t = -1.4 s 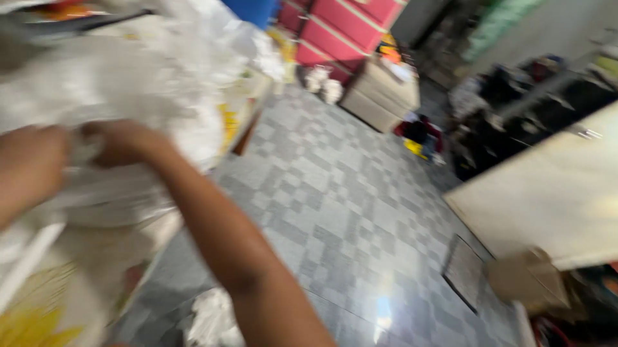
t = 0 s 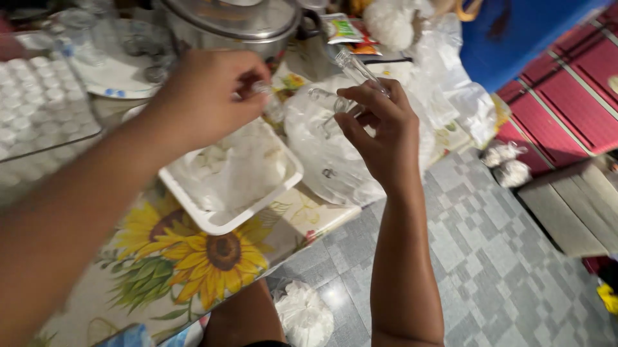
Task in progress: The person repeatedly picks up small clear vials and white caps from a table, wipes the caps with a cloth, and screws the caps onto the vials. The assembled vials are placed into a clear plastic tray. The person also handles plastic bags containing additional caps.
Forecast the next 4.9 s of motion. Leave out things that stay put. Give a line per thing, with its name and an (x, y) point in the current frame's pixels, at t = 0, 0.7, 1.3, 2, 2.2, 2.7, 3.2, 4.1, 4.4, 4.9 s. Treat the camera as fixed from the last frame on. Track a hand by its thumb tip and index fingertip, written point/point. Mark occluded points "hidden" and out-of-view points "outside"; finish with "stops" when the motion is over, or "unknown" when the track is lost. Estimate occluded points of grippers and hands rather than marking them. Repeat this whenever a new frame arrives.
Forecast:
blue, pink and white cloth: (145, 337) (145, 337) (145, 337) (145, 337) (145, 337) (145, 337) (145, 337) (100, 329) (148, 282) (168, 311)
small clear glass vial: (359, 72) (74, 181) (78, 216) (96, 198) (98, 220) outside outside outside outside outside
small clear glass vial: (255, 90) (128, 176) (1, 262) outside stops
small clear glass vial: (340, 118) (69, 232) (73, 249) (76, 266) (98, 266) (78, 256) (55, 245) (44, 230) stops
left hand: (261, 105)/(259, 87) (61, 238)/(37, 205) (48, 275)/(43, 246) (60, 264)/(23, 233) (56, 273)/outside outside (29, 269)/(20, 241) (18, 343)/(1, 319) outside outside
right hand: (336, 120)/(340, 94) (111, 228)/(91, 204) (111, 245)/(91, 233) (143, 228)/(101, 210) (141, 237)/(139, 205) (135, 265)/(127, 244) (101, 259)/(104, 227) (27, 321)/(22, 284) (134, 232)/(112, 222) (138, 294)/(131, 257)

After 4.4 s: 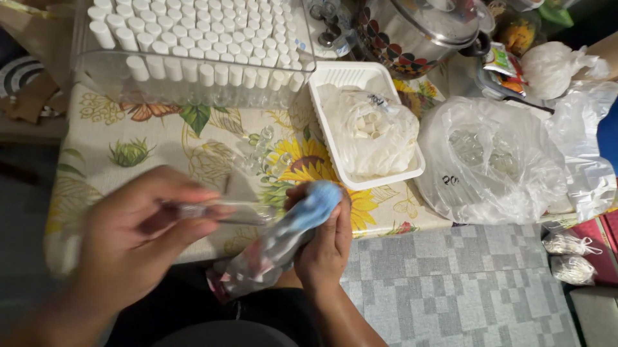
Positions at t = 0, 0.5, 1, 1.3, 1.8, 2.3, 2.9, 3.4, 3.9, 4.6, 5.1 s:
blue, pink and white cloth: (280, 241) (269, 269) (268, 268) (264, 262) (262, 259) (265, 261) (270, 256) (265, 247) (260, 248) (263, 248) (260, 242)
small clear glass vial: (220, 211) (202, 159) (209, 157) (214, 155) (214, 155) (214, 155) (214, 155) (214, 155) hidden hidden hidden
small clear glass vial: (247, 165) (247, 165) (247, 165) (255, 189) (245, 214) (236, 169) (232, 163) (229, 159) (229, 159) hidden hidden
small clear glass vial: (265, 138) (265, 138) (265, 138) (265, 138) (265, 138) (265, 138) (265, 138) (265, 138) (265, 138) (258, 149) hidden
small clear glass vial: (282, 163) (282, 163) (282, 163) (282, 163) (282, 163) (282, 163) (282, 163) (251, 150) (216, 135) hidden hidden
left hand: (215, 223)/(213, 195) (206, 173)/(211, 154) (236, 181)/(233, 146) (243, 198)/(247, 182) (251, 227)/(250, 210) (236, 181)/(235, 165) (259, 179)/(265, 153) (271, 214)/(274, 204) (237, 154)/(231, 140) (248, 146)/(258, 133) (275, 176)/(273, 174)
right hand: (330, 209)/(308, 188) (282, 250)/(288, 218) (301, 248)/(293, 231) (287, 236)/(310, 224) (266, 232)/(279, 202) (280, 229)/(290, 205) (292, 219)/(310, 220) (278, 227)/(293, 198) (282, 222)/(290, 198) (288, 213)/(295, 196) (271, 193)/(290, 172)

